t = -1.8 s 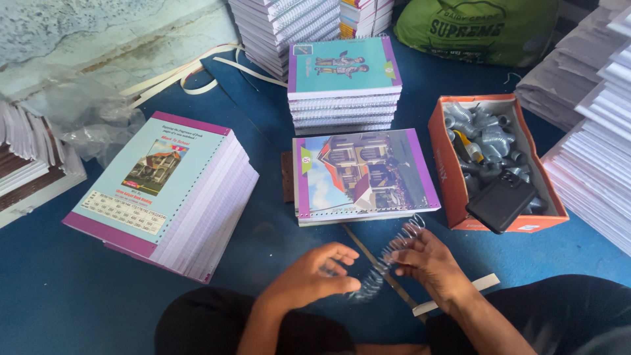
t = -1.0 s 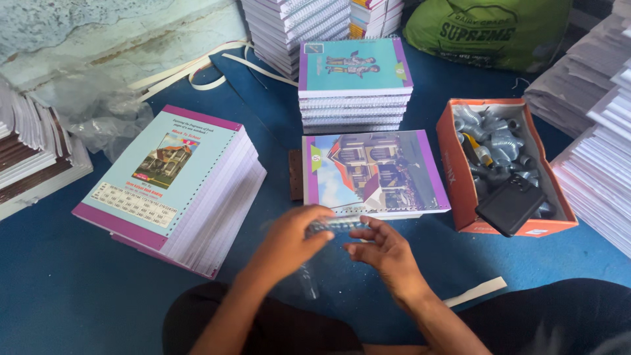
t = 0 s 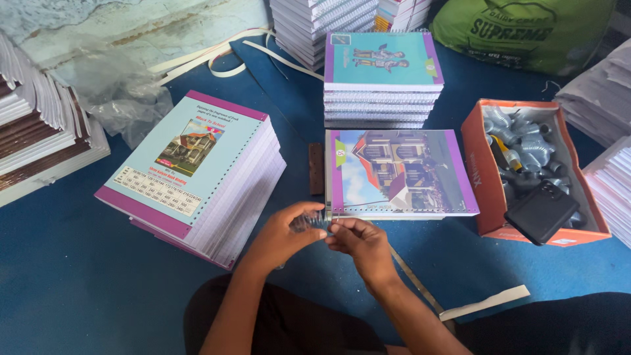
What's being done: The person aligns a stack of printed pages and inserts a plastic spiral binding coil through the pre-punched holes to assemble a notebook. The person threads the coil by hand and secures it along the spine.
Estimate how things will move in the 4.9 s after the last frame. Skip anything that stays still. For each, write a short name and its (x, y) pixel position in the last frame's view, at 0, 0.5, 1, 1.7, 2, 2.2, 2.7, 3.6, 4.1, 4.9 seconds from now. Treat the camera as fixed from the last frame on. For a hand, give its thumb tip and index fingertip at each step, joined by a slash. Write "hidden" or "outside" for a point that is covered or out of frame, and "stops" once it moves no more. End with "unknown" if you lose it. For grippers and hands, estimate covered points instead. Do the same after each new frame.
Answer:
clear plastic spiral binding coil: (301, 225) (301, 218) (303, 217) (306, 237) (301, 245) stops
left hand: (322, 235)/(321, 209) (323, 224)/(326, 206) (320, 220)/(324, 211) (318, 208)/(330, 214) (319, 211)/(330, 218) (320, 209)/(330, 218) (321, 208)/(330, 217) (322, 208)/(330, 217) (323, 208)/(332, 218) (330, 202)/(332, 213)
right hand: (337, 226)/(330, 226) (334, 217)/(330, 220) (331, 218)/(328, 223) (338, 214)/(331, 218) (336, 214)/(328, 218) (336, 214)/(328, 218) (332, 212)/(331, 218) (337, 214)/(332, 218) (336, 212)/(334, 217) (336, 208)/(333, 213)

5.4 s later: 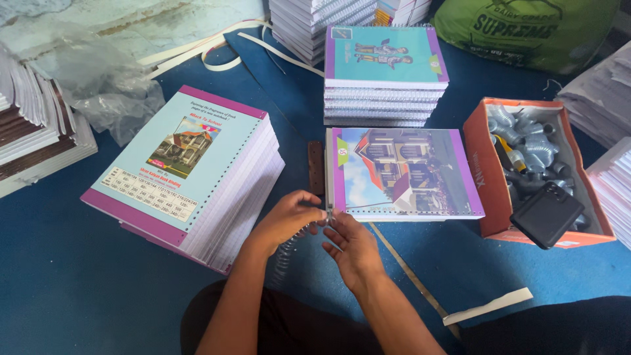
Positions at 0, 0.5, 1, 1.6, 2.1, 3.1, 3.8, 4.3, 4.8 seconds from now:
clear plastic spiral binding coil: (290, 244) (301, 252) (317, 214) (310, 210) (311, 212) (315, 212) (317, 210) (316, 213) (316, 217)
left hand: (324, 214)/(319, 206) (323, 235)/(321, 207) (314, 216)/(314, 210) (319, 215)/(320, 211) (325, 221)/(323, 210) (327, 219)/(329, 207) (332, 215)/(325, 197) (332, 219)/(322, 190) (323, 215)/(321, 197)

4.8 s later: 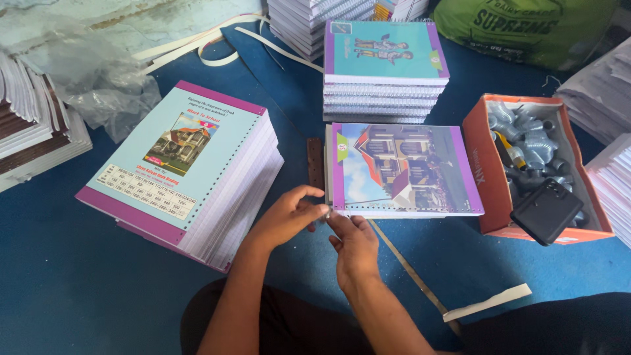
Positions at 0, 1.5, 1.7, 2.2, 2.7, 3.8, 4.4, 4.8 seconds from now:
clear plastic spiral binding coil: (317, 216) (321, 213) (314, 210) (312, 211) (303, 226) (307, 222) (308, 223) (306, 213)
right hand: (336, 213)/(338, 213) (338, 211)/(341, 204) (342, 206)/(344, 211) (341, 206)/(338, 216) (357, 208)/(342, 215) (344, 208)/(344, 208) (364, 205)/(349, 208) (363, 203)/(346, 219)

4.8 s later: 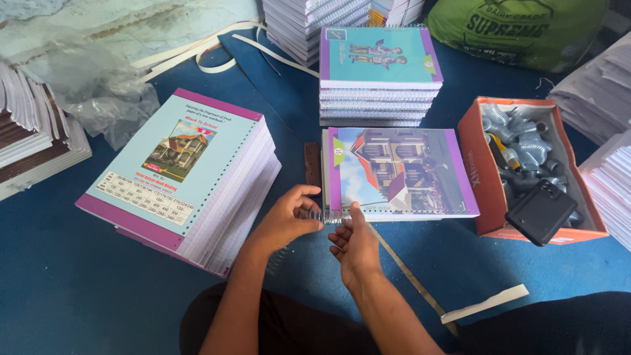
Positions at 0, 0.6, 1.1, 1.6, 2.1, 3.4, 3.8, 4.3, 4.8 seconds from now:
clear plastic spiral binding coil: (302, 217) (308, 221) (307, 223) (306, 218) (306, 217) (309, 224) (310, 220) (310, 220) (307, 229)
left hand: (322, 228)/(318, 192) (321, 217)/(318, 200) (324, 216)/(319, 198) (324, 225)/(318, 196) (327, 227)/(321, 196) (322, 207)/(323, 209) (323, 231)/(322, 197) (328, 229)/(321, 198) (330, 229)/(324, 200)
right hand: (357, 206)/(341, 222) (358, 206)/(340, 217) (353, 204)/(343, 210) (352, 204)/(344, 214) (343, 205)/(341, 214) (357, 205)/(348, 208) (351, 204)/(343, 219) (347, 207)/(344, 215) (349, 208)/(346, 218)

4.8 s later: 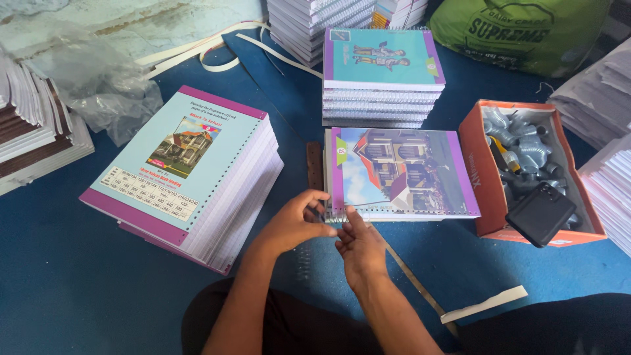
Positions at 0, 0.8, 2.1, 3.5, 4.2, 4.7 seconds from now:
clear plastic spiral binding coil: (310, 227) (312, 217) (317, 222) (311, 220) (328, 209) (318, 220)
left hand: (333, 228)/(328, 198) (329, 227)/(326, 191) (328, 207)/(323, 202) (335, 228)/(330, 196) (345, 204)/(337, 186) (349, 213)/(345, 210)
right hand: (352, 207)/(349, 217) (369, 205)/(354, 221) (347, 213)/(349, 208) (371, 211)/(356, 214) (375, 197)/(359, 208) (373, 200)/(367, 227)

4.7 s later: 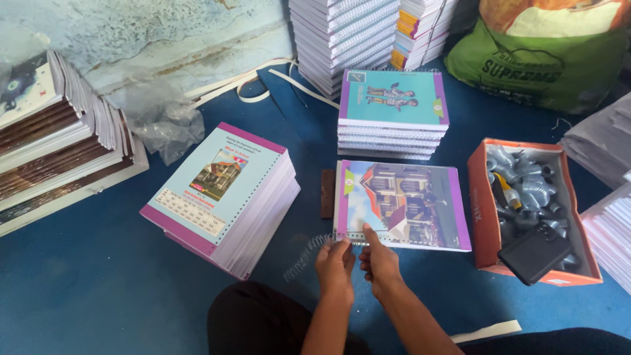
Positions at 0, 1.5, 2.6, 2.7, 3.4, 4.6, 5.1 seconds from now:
clear plastic spiral binding coil: (318, 243) (319, 237) (320, 229) (321, 235) (325, 239) (312, 245) (312, 237)
left hand: (344, 238)/(342, 235) (341, 230)/(342, 233) (336, 227)/(343, 228) (341, 235)/(338, 228) (341, 239)/(342, 232) (339, 240)/(336, 234) (330, 227)/(340, 235)
right hand: (366, 228)/(363, 251) (373, 232)/(364, 243) (366, 231)/(366, 236) (367, 228)/(365, 236) (360, 231)/(361, 245) (375, 230)/(364, 248) (363, 242)/(364, 237)

